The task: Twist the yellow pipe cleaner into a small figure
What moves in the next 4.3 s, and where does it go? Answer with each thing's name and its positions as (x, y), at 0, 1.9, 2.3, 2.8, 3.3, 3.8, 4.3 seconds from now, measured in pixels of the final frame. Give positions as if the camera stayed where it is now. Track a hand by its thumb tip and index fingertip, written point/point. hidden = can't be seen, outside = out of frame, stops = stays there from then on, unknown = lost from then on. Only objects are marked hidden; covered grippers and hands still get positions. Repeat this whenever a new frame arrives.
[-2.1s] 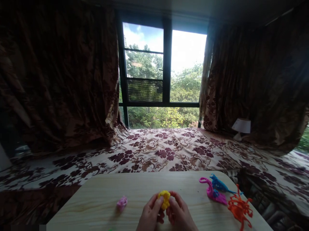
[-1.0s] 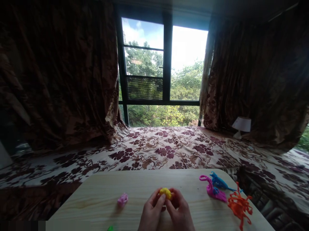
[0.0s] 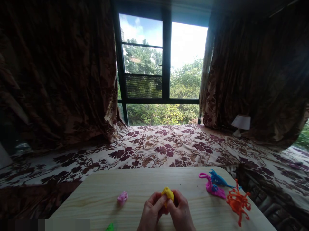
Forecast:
yellow pipe cleaner: (168, 194) (167, 198) (162, 196) (164, 199) (168, 201) (162, 196) (163, 199)
right hand: (168, 200)/(166, 198) (164, 200)/(166, 202) (161, 203)/(165, 189) (164, 207)/(165, 193) (166, 203)/(166, 205) (162, 202)/(162, 196) (160, 206)/(163, 198)

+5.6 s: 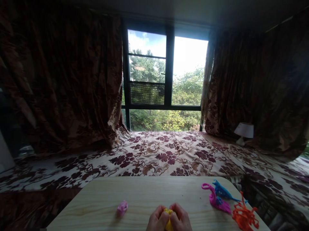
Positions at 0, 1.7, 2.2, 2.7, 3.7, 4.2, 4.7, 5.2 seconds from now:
yellow pipe cleaner: (168, 216) (166, 206) (166, 209) (166, 214) (164, 211) (163, 206) (165, 209) (165, 208)
left hand: (171, 211)/(169, 216) (163, 202)/(168, 206) (164, 202)/(168, 204) (168, 206)/(170, 211) (169, 208)/(169, 216) (164, 202)/(167, 207) (168, 206)/(170, 210) (167, 205)/(168, 206)
right hand: (168, 210)/(170, 215) (170, 206)/(170, 205) (165, 214)/(167, 204) (168, 208)/(171, 212) (165, 213)/(170, 216) (170, 206)/(170, 209) (168, 208)/(170, 208) (167, 208)/(170, 212)

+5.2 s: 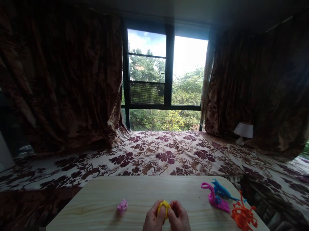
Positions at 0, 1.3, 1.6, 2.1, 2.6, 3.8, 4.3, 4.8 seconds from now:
yellow pipe cleaner: (164, 207) (163, 211) (167, 204) (167, 209) (166, 203) (168, 201) (168, 207) (166, 204)
left hand: (166, 204)/(167, 205) (168, 207)/(169, 214) (167, 205)/(170, 207) (168, 213)/(167, 215) (165, 203)/(169, 202) (162, 201)/(168, 200) (168, 210)/(170, 210) (161, 202)/(167, 207)
right hand: (167, 207)/(169, 211) (163, 215)/(165, 215) (170, 205)/(168, 204) (169, 212)/(167, 213) (170, 204)/(168, 198) (171, 204)/(168, 197) (168, 212)/(166, 209) (168, 210)/(168, 200)

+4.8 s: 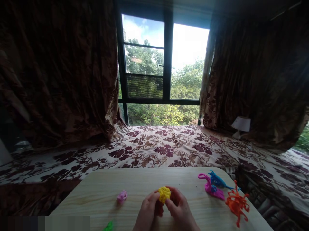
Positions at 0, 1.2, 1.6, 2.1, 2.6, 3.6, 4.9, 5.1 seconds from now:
yellow pipe cleaner: (164, 194) (165, 199) (163, 196) (164, 198) (166, 199) (163, 198) (164, 197) (161, 200)
left hand: (159, 192)/(165, 196) (166, 198)/(168, 204) (164, 195)/(167, 197) (164, 194)/(169, 196) (169, 204)/(172, 202) (164, 197)/(168, 200) stops
right hand: (166, 199)/(166, 190) (166, 200)/(169, 202) (169, 196)/(167, 194) (168, 198)/(165, 192) (169, 200)/(171, 200) (166, 196)/(167, 197) (164, 202)/(164, 192) (162, 207)/(162, 197)

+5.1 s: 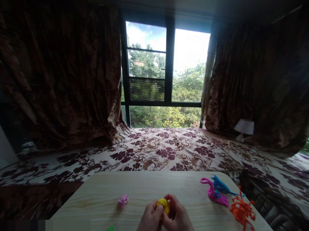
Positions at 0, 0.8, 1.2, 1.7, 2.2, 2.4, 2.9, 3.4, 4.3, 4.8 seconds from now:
yellow pipe cleaner: (163, 205) (167, 201) (165, 204) (166, 199) (166, 201) (166, 205) (166, 200) (166, 202) (167, 203) (165, 200)
left hand: (166, 204)/(169, 207) (166, 204)/(169, 204) (169, 205)/(165, 209) (162, 197)/(166, 199) (165, 201)/(164, 199) (167, 205)/(165, 204) (163, 196)/(164, 201) (162, 198)/(169, 201) (167, 205)/(168, 207) (164, 197)/(167, 197)
right hand: (164, 212)/(164, 202) (168, 207)/(165, 201) (169, 208)/(167, 207) (170, 199)/(167, 197) (167, 206)/(165, 200) (165, 207)/(165, 207) (169, 203)/(167, 198) (167, 209)/(166, 201) (168, 209)/(165, 205) (166, 206)/(165, 196)

